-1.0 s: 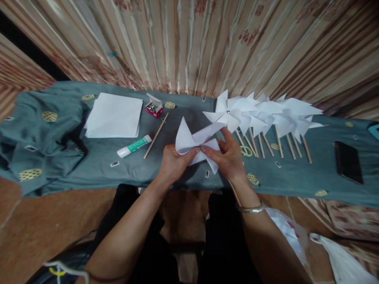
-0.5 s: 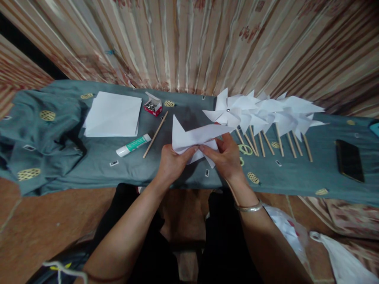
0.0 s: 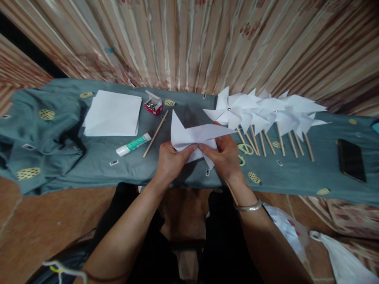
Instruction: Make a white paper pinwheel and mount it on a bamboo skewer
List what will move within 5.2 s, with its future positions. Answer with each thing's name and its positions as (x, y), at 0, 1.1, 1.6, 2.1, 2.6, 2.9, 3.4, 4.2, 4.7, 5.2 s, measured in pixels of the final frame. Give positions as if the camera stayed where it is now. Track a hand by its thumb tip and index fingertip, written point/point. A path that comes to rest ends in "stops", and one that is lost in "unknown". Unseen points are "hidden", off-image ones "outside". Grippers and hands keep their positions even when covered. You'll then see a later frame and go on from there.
white paper pinwheel: (197, 141) (196, 141) (196, 141) (196, 143) (201, 144) (207, 150) (237, 160) (237, 158) (236, 160) (217, 170)
bamboo skewer: (156, 134) (156, 134) (156, 134) (156, 134) (156, 134) (158, 127) (171, 131) (197, 164) (201, 165) (188, 161)
metal thumbtack: (198, 144) (197, 144) (196, 145) (196, 146) (204, 146) (210, 151) hidden hidden hidden hidden
left hand: (198, 147)/(194, 143) (196, 145)/(192, 144) (196, 145)/(193, 142) (197, 148)/(194, 144) (173, 134)/(187, 138) (167, 137)/(169, 127) (167, 137)/(175, 125) (201, 165)/(200, 163) (201, 173)/(205, 170) (194, 164)/(195, 164)
right hand: (199, 146)/(211, 126) (197, 145)/(207, 137) (198, 144)/(205, 137) (197, 146)/(204, 137) (204, 147)/(211, 138) (210, 151)/(213, 142) (235, 149)/(223, 147) (234, 152)/(229, 144) (237, 149)/(231, 144) (222, 166)/(222, 155)

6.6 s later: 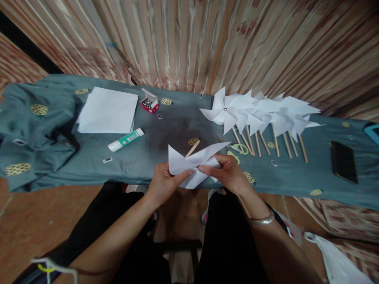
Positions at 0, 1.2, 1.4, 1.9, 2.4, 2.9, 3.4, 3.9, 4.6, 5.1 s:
white paper pinwheel: (195, 166) (208, 175) (208, 175) (213, 181) (214, 181) (216, 178) (205, 168) (201, 168) (188, 168) (189, 168)
bamboo skewer: (189, 153) (176, 162) (180, 164) (183, 174) (183, 175) (185, 175) (186, 185) (187, 194) (175, 203) (177, 210)
metal thumbtack: (197, 167) hidden hidden hidden hidden hidden (208, 165) hidden hidden hidden
left hand: (194, 171)/(192, 168) (178, 161)/(182, 161) (182, 168)/(180, 172) (187, 173)/(183, 178) (188, 176)/(183, 180) (189, 176)/(185, 180) (189, 180)/(186, 191) (191, 197)/(192, 191) (184, 192)/(186, 189) (188, 192)/(190, 197)
right hand: (198, 168)/(198, 165) (214, 174)/(209, 172) (215, 171)/(209, 168) (210, 171)/(208, 168) (211, 171)/(208, 168) (211, 169)/(208, 168) (210, 166)/(210, 165) (204, 172)/(201, 167) (192, 167)/(195, 167) (192, 167)/(198, 164)

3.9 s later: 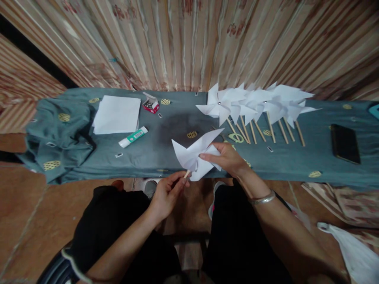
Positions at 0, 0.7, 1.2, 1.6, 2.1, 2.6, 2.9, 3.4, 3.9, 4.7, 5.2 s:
white paper pinwheel: (197, 155) (188, 158) stops
bamboo skewer: (186, 176) (178, 187) (180, 191) (180, 190) (180, 189) (179, 189) (180, 190) (181, 190) (181, 189) (183, 187) (185, 186)
left hand: (189, 178)/(191, 176) (185, 177)/(188, 176) (187, 176)/(191, 182) (186, 176)/(192, 181) (187, 175)/(192, 181) (186, 176)/(190, 180) (186, 176)/(192, 180) (187, 176)/(193, 181) (186, 175)/(191, 181) (187, 175)/(193, 183) (188, 174)/(194, 183)
right hand: (199, 156)/(198, 154) (191, 157)/(194, 157) stops

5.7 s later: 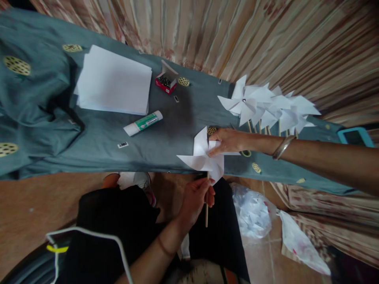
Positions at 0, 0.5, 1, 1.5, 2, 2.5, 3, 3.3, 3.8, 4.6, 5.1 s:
white paper pinwheel: (206, 157) (207, 157) (208, 154) (209, 146) (208, 147) (205, 147) (208, 146) (205, 149) stops
bamboo skewer: (208, 190) (204, 192) (203, 189) (203, 179) (204, 180) (200, 180) (203, 180) stops
metal thumbtack: hidden hidden (210, 152) (210, 143) (209, 144) (207, 144) (207, 145) (203, 147) (204, 147) hidden hidden
left hand: (215, 178)/(216, 184) (213, 193)/(210, 194) (212, 190)/(208, 190) (213, 181)/(206, 180) (214, 181)/(207, 179) (200, 183)/(193, 175) (208, 147)/(211, 145) (203, 148)/(203, 143) (205, 149)/(205, 141) stops
right hand: (209, 157)/(214, 153) (208, 158)/(217, 152) (209, 145)/(212, 148) (225, 127)/(216, 130) (219, 134)/(216, 134) (215, 138)/(212, 134) (212, 140)/(208, 140) (210, 143)/(205, 143) (208, 146)/(205, 145) (202, 146)/(205, 148) (204, 146)/(202, 147)

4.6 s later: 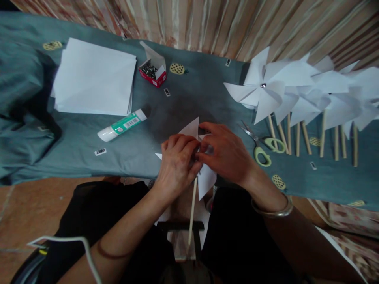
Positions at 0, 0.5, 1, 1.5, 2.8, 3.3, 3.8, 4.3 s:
white paper pinwheel: (200, 158) (198, 158) (198, 158) (198, 157) (197, 155) (197, 155) (199, 141) (202, 139)
bamboo skewer: (194, 200) (194, 199) (194, 199) (194, 199) (189, 197) (188, 194) (185, 181) (184, 179)
left hand: (203, 157)/(201, 146) (202, 157)/(201, 147) (203, 156)/(201, 148) (203, 157)/(201, 148) (204, 159)/(201, 149) (204, 159)/(201, 150) (196, 150)/(156, 100) (191, 145)/(164, 111)
right hand: (198, 152)/(201, 154) (200, 152)/(198, 154) (200, 153)/(197, 154) (201, 152)/(197, 155) (197, 155)/(198, 157) (200, 155)/(203, 157) (205, 139)/(208, 141) (206, 132)/(208, 132)

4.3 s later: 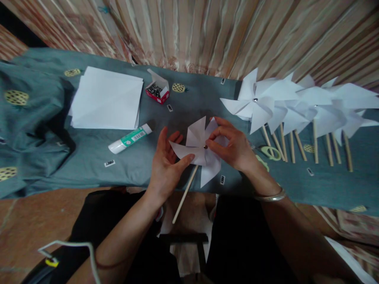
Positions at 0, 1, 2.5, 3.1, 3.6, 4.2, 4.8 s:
white paper pinwheel: (203, 149) (205, 150) (200, 136) stops
metal thumbtack: (205, 147) (206, 147) (204, 138) (203, 141) (203, 139) hidden hidden
left hand: (193, 155)/(168, 125) (199, 165)/(172, 123) (199, 143)/(199, 141) (202, 145)/(200, 146) (200, 143)/(199, 144) (201, 145)/(200, 146) (202, 146)/(199, 150)
right hand: (206, 142)/(209, 143) (225, 134)/(222, 135) (215, 140)/(210, 141) (207, 144)/(201, 142) (206, 142)/(201, 141) (203, 143)/(203, 143) (204, 147)/(204, 147)

